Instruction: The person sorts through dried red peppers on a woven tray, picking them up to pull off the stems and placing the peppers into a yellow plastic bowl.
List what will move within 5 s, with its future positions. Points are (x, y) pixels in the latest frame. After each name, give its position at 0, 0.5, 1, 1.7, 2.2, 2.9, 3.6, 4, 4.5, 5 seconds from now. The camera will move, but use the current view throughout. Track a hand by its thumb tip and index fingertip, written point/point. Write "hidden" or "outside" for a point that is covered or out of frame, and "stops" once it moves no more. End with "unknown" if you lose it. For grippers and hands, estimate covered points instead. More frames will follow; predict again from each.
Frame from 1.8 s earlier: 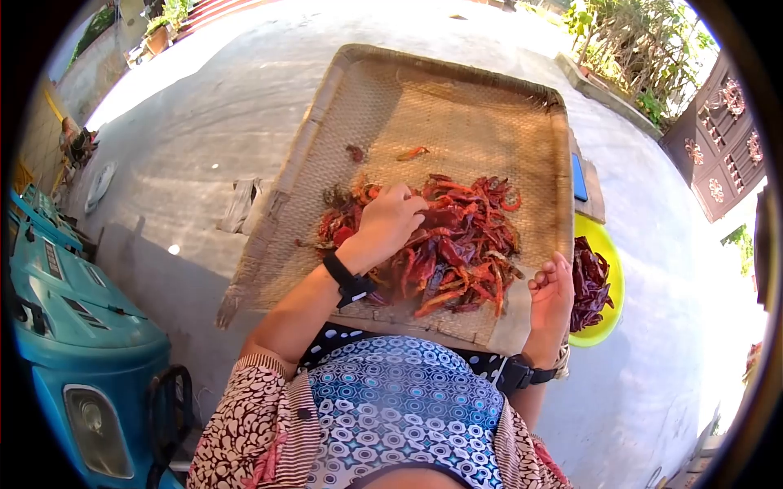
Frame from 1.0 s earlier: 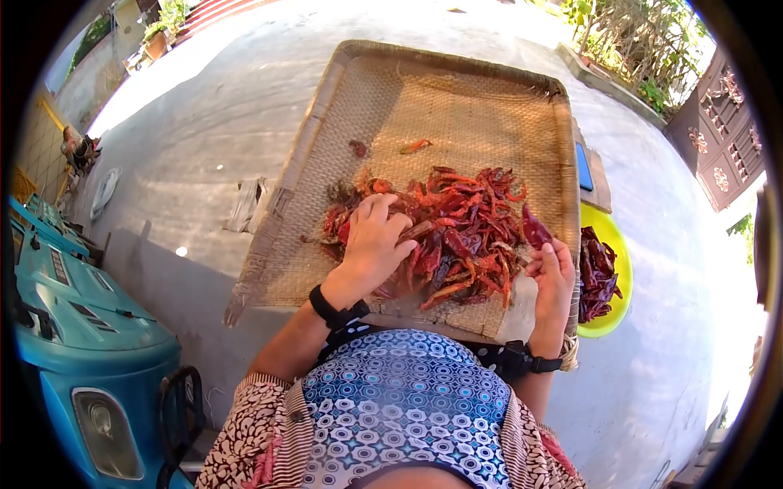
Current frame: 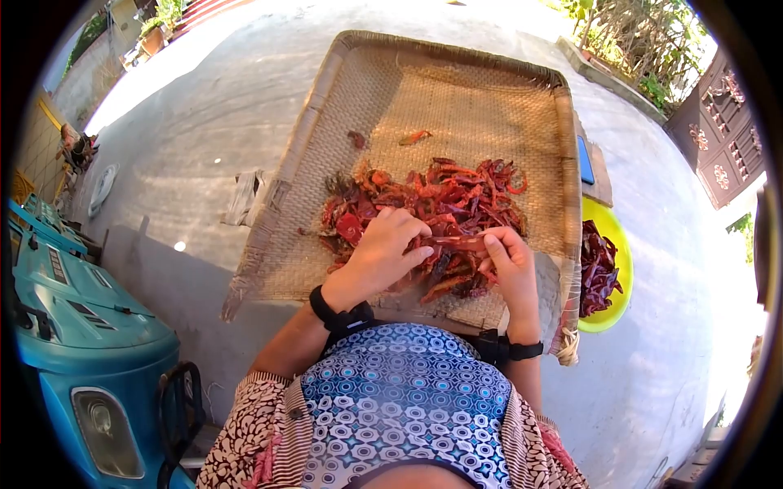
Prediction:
thin dark red dried pepper: hidden (433, 241) (440, 244) (589, 239) hidden hidden hidden hidden hidden hidden
dark purple dried pepper: (441, 264) (441, 264) (441, 264) (441, 264) (435, 277) (471, 239) hidden hidden hidden hidden
orange-red dried pepper: hidden hidden hidden hidden hidden (452, 227) (447, 229) (455, 230) (503, 216) (589, 276)
left hand: (427, 252)/(426, 238) (425, 251)/(427, 239) (419, 243)/(423, 235) (420, 233)/(419, 218) (432, 292)/(444, 269) (435, 238)/(435, 232) (428, 237)/(431, 222) (430, 231)/(433, 223) (435, 239)/(436, 227) (446, 246)/(446, 237)
right hand: (489, 237)/(482, 237) (568, 243)/(560, 235) (438, 248)/(436, 233) (598, 241)/(586, 229) (550, 218)/(537, 210) (483, 237)/(481, 230) (601, 248)/(590, 234) (475, 239)/(476, 225) (522, 231)/(518, 225) (529, 237)/(524, 227)

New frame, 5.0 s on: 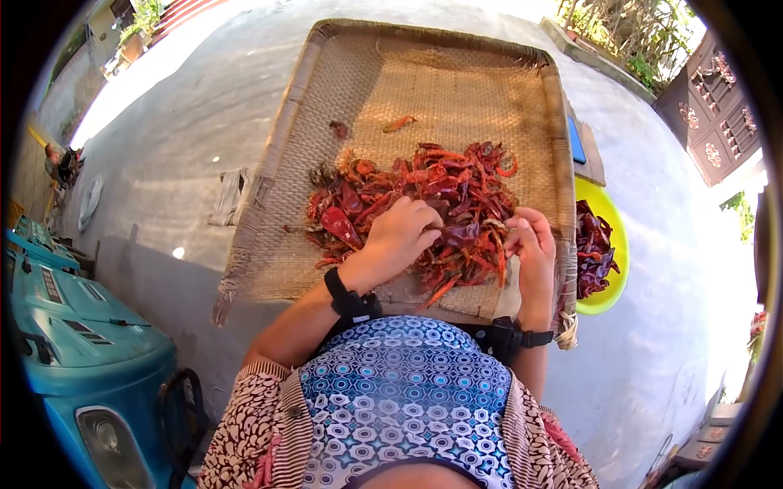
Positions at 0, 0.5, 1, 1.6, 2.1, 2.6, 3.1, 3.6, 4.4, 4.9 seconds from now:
glossy maroon dried pepper: (461, 232) (458, 230) (542, 211) hidden hidden hidden hidden hidden hidden hidden
broad crimson dried pepper: (339, 226) (341, 228) (343, 229) (372, 232) (486, 193) hidden hidden hidden hidden hidden
plump maroon dried pepper: hidden hidden (348, 199) (349, 203) (350, 206) (350, 209) (391, 219) (508, 194) hidden hidden
long maroon dried pepper: hidden hidden (359, 268) (359, 268) (359, 268) (359, 268) (359, 268) (359, 268) (371, 261) (407, 252)
left hand: (437, 234)/(436, 225) (381, 201)/(384, 184) (330, 230)/(330, 213) (351, 229)/(352, 217) (352, 218)/(349, 200) (347, 216)/(348, 198) (379, 208)/(381, 216) (350, 262)/(348, 243) (358, 269)/(354, 255) (386, 260)/(376, 251)
right hand: (523, 221)/(516, 211) (468, 240)/(467, 218) (551, 214)/(541, 204) (460, 231)/(451, 219) (504, 215)/(489, 217) (544, 215)/(529, 207) (435, 245)/(433, 227) (509, 216)/(497, 215) (464, 236)/(454, 228) (430, 247)/(427, 246)

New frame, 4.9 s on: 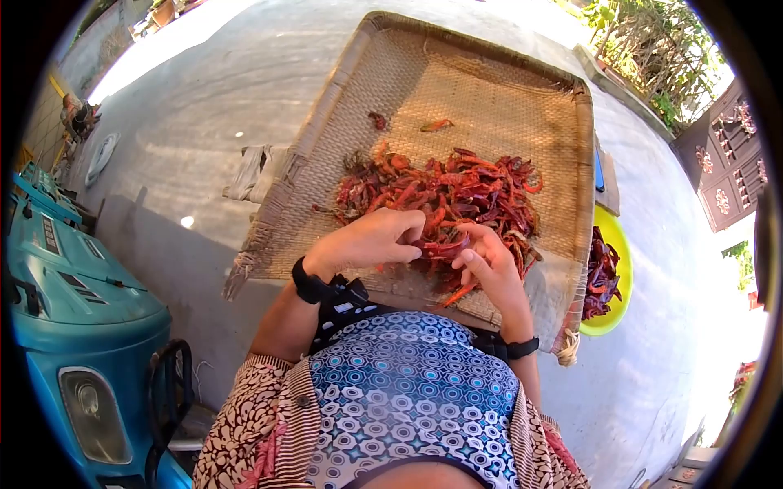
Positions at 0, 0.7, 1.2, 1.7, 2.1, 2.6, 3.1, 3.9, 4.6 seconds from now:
long maroon dried pepper: (443, 249) (573, 219) hidden hidden hidden hidden hidden hidden hidden
small dark dried pepper: hidden hidden hidden (444, 242) (450, 243) (558, 220) hidden hidden hidden
left hand: (418, 254)/(409, 245) (421, 260)/(430, 244) (430, 238)/(432, 232) (433, 248)/(434, 239) (442, 245)/(439, 240) (451, 272)/(447, 262) (447, 250)/(445, 238) (448, 195)/(453, 182) (469, 200)/(464, 196)
right hand: (464, 248)/(459, 246) (584, 238)/(575, 233) (513, 230)/(506, 223) (462, 255)/(462, 245) (451, 251)/(454, 239) (569, 234)/(563, 228) (536, 229)/(531, 220) (493, 202)/(497, 200) (518, 210)/(517, 203)

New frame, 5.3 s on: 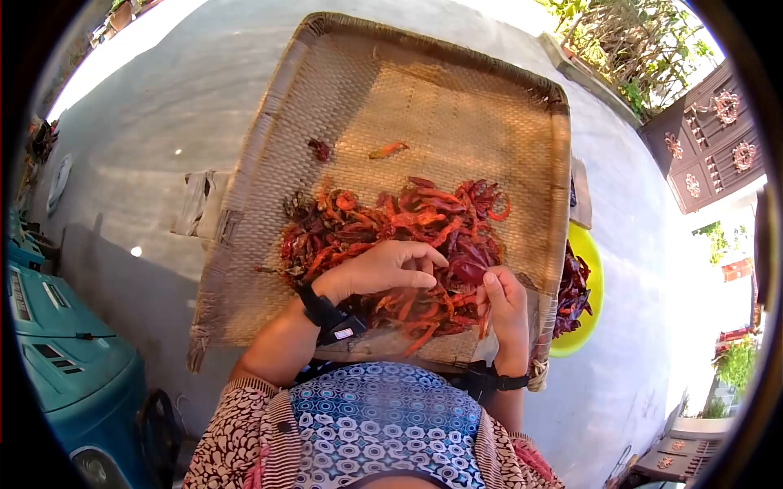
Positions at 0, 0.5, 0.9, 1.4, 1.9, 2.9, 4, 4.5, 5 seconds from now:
narrow maroon dried pepper: hidden (474, 255) (462, 271) (563, 256) hidden hidden hidden hidden hidden
bright orange-red dried pepper: hidden hidden hidden hidden hidden hidden (442, 241) (518, 247) hidden
left hand: (435, 279)/(441, 270) (429, 268)/(434, 265) (430, 263)/(434, 260) (432, 266)/(434, 261) (430, 271)/(432, 258) (391, 225)/(391, 200) (409, 248)/(407, 241) (417, 254)/(424, 233) (418, 259)/(419, 249)
right hand: (490, 272)/(482, 281) (483, 268)/(493, 256) (465, 284)/(469, 278) (569, 278)/(554, 267) (454, 213)/(456, 196) (582, 266)/(572, 251) (455, 246)/(459, 232) (539, 262)/(533, 256) (466, 261)/(470, 247)

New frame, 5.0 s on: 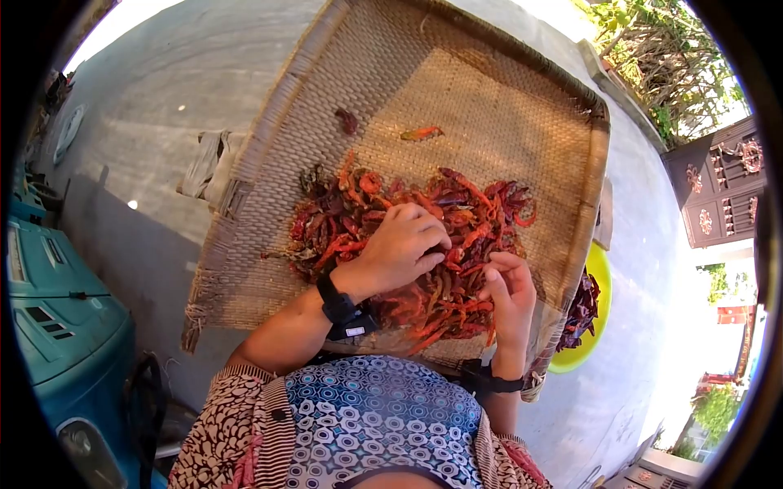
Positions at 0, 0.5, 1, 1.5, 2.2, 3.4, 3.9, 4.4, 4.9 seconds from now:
dark red dried pepper: hidden hidden hidden hidden hidden hidden hidden (485, 256) (610, 288)
right hand: (492, 269)/(497, 255) (497, 269)/(501, 263) (550, 264)/(561, 252) (459, 229)/(464, 209) (472, 277)/(478, 260) (481, 224)/(485, 212) (593, 279)/(588, 270) (499, 256)/(496, 241) (598, 291)/(594, 279)

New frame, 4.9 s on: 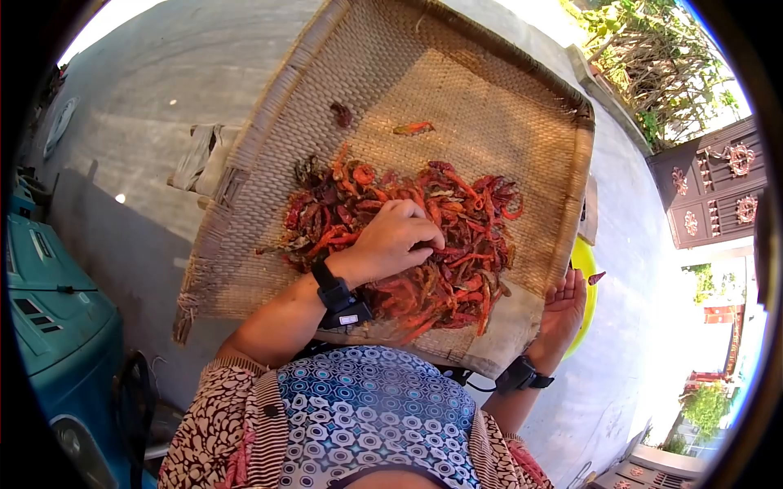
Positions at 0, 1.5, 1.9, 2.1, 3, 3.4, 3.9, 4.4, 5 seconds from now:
brownish red dried pepper: hidden hidden hidden hidden hidden hidden (413, 230) (456, 262) hidden
left hand: (430, 254)/(433, 249) (400, 197)/(402, 193) (432, 228)/(433, 223) (429, 225)/(429, 219) (450, 258)/(451, 243) (439, 260)/(449, 246) (409, 238)/(413, 225) (456, 275)/(470, 259) (430, 227)/(440, 207)
right hand: (584, 280)/(580, 269) (486, 265)/(483, 257) (424, 256)/(431, 251) (429, 258)/(429, 265) (505, 287)/(496, 277) (499, 289)/(488, 290) (562, 299)/(555, 286) (467, 269)/(463, 257) (583, 287)/(574, 273)

